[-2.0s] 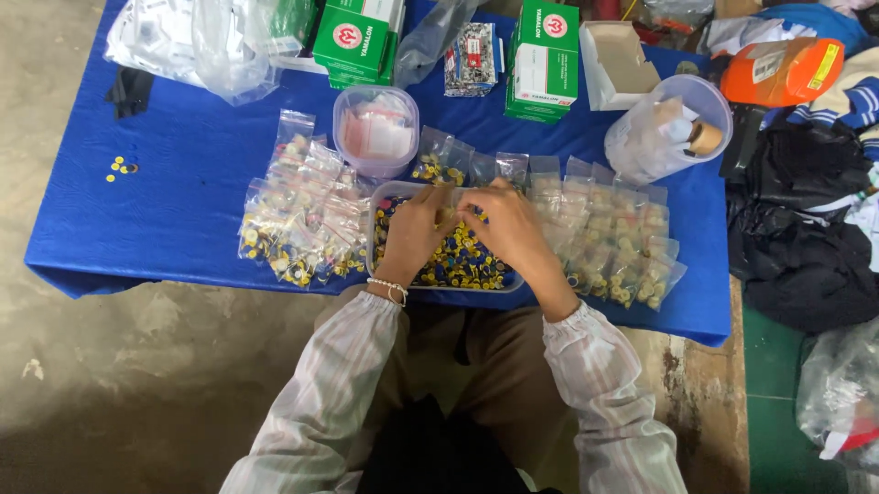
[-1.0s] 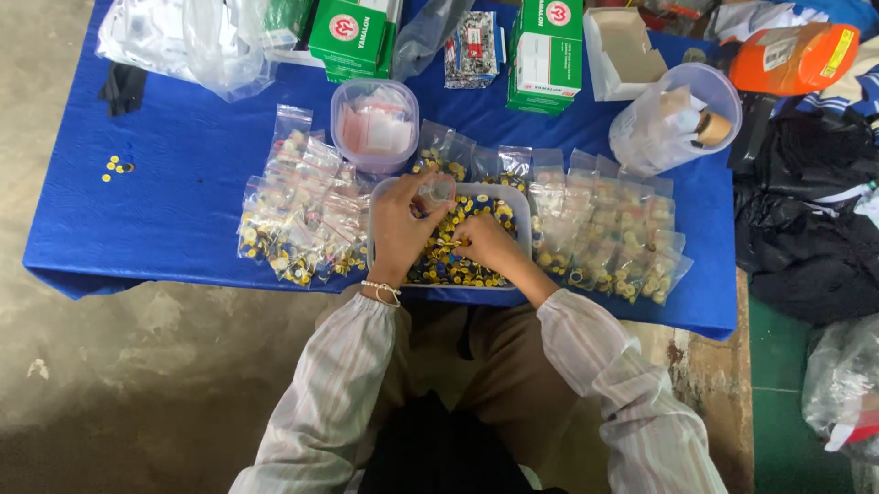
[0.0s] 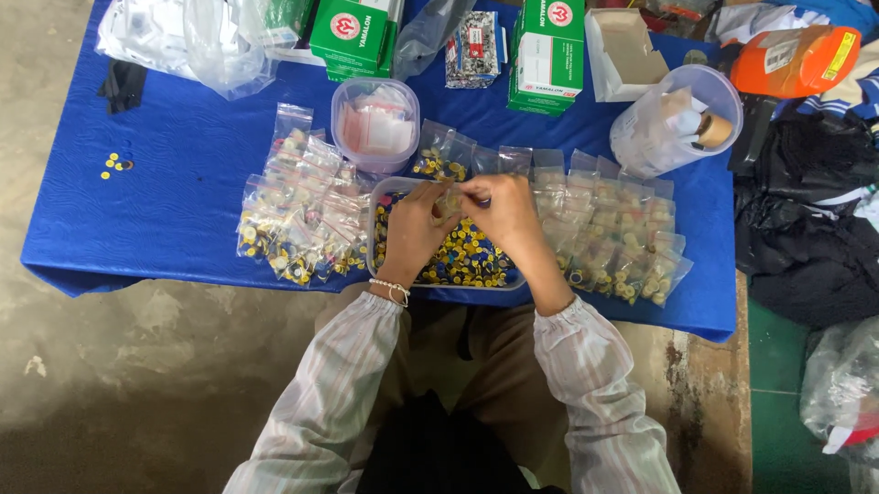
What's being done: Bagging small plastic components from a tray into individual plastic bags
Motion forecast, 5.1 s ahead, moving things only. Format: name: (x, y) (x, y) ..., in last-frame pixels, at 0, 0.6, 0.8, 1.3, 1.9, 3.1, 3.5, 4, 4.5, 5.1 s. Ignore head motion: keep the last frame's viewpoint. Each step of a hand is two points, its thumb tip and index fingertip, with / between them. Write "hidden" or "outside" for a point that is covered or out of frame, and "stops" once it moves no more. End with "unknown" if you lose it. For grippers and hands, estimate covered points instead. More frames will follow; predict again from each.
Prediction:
small clear zip bag: (446, 204) (431, 183) (435, 187) (437, 189) (445, 194) (423, 179) (423, 176) (429, 182) (440, 189) (444, 194)
left hand: (457, 212)/(451, 181) (450, 194)/(424, 160) (458, 195)/(430, 162) (456, 197)/(434, 164) (458, 203)/(447, 184) (445, 188)/(419, 158) (445, 186)/(416, 151) (447, 197)/(425, 159) (451, 199)/(436, 168) (452, 206)/(442, 175)
right hand: (459, 196)/(455, 188) (438, 254)/(442, 238) (426, 255)/(428, 248) (451, 241)/(451, 233) (457, 188)/(457, 177) (454, 204)/(448, 209) (390, 252)/(401, 242) (381, 245)/(395, 226) (469, 187)/(467, 173) (464, 192)/(450, 179)

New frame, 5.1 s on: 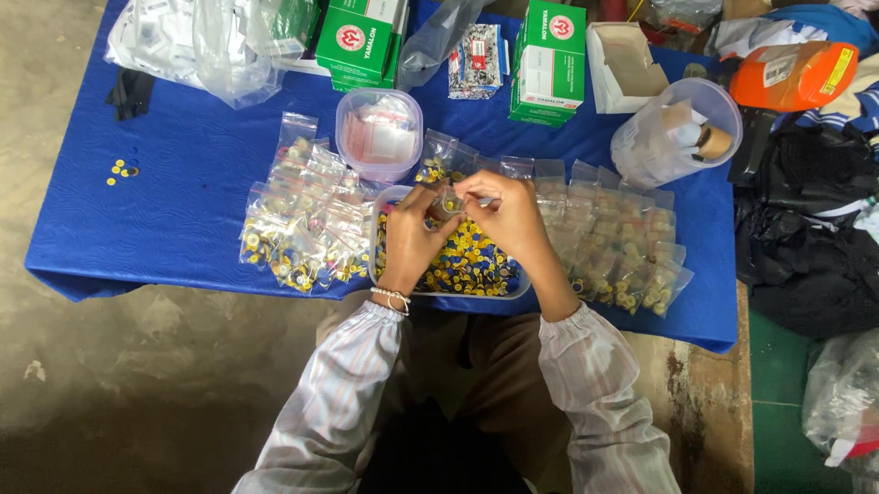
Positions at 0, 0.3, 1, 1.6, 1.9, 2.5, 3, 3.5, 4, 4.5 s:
small clear zip bag: (448, 203) (423, 184) (428, 187) (442, 202) (433, 197) (432, 191) (441, 199) (446, 204) (443, 207) (459, 209)
small white and gold plastic component: hidden hidden hidden hidden hidden hidden (476, 212) (454, 190) (449, 197) hidden
left hand: (456, 216)/(446, 185) (445, 199)/(417, 172) (444, 201)/(422, 169) (449, 211)/(438, 189) (448, 208)/(429, 186) (446, 204)/(423, 175) (452, 212)/(437, 181) (458, 220)/(447, 193) (456, 218)/(444, 189) (475, 229)/(475, 207)
right hand: (467, 202)/(454, 189) (477, 207)/(470, 201) (434, 243)/(437, 237) (454, 196)/(446, 185) (466, 193)/(463, 184) (449, 229)/(446, 221) (473, 225)/(470, 212) (458, 198)/(454, 179) (461, 200)/(451, 192) (475, 215)/(468, 215)

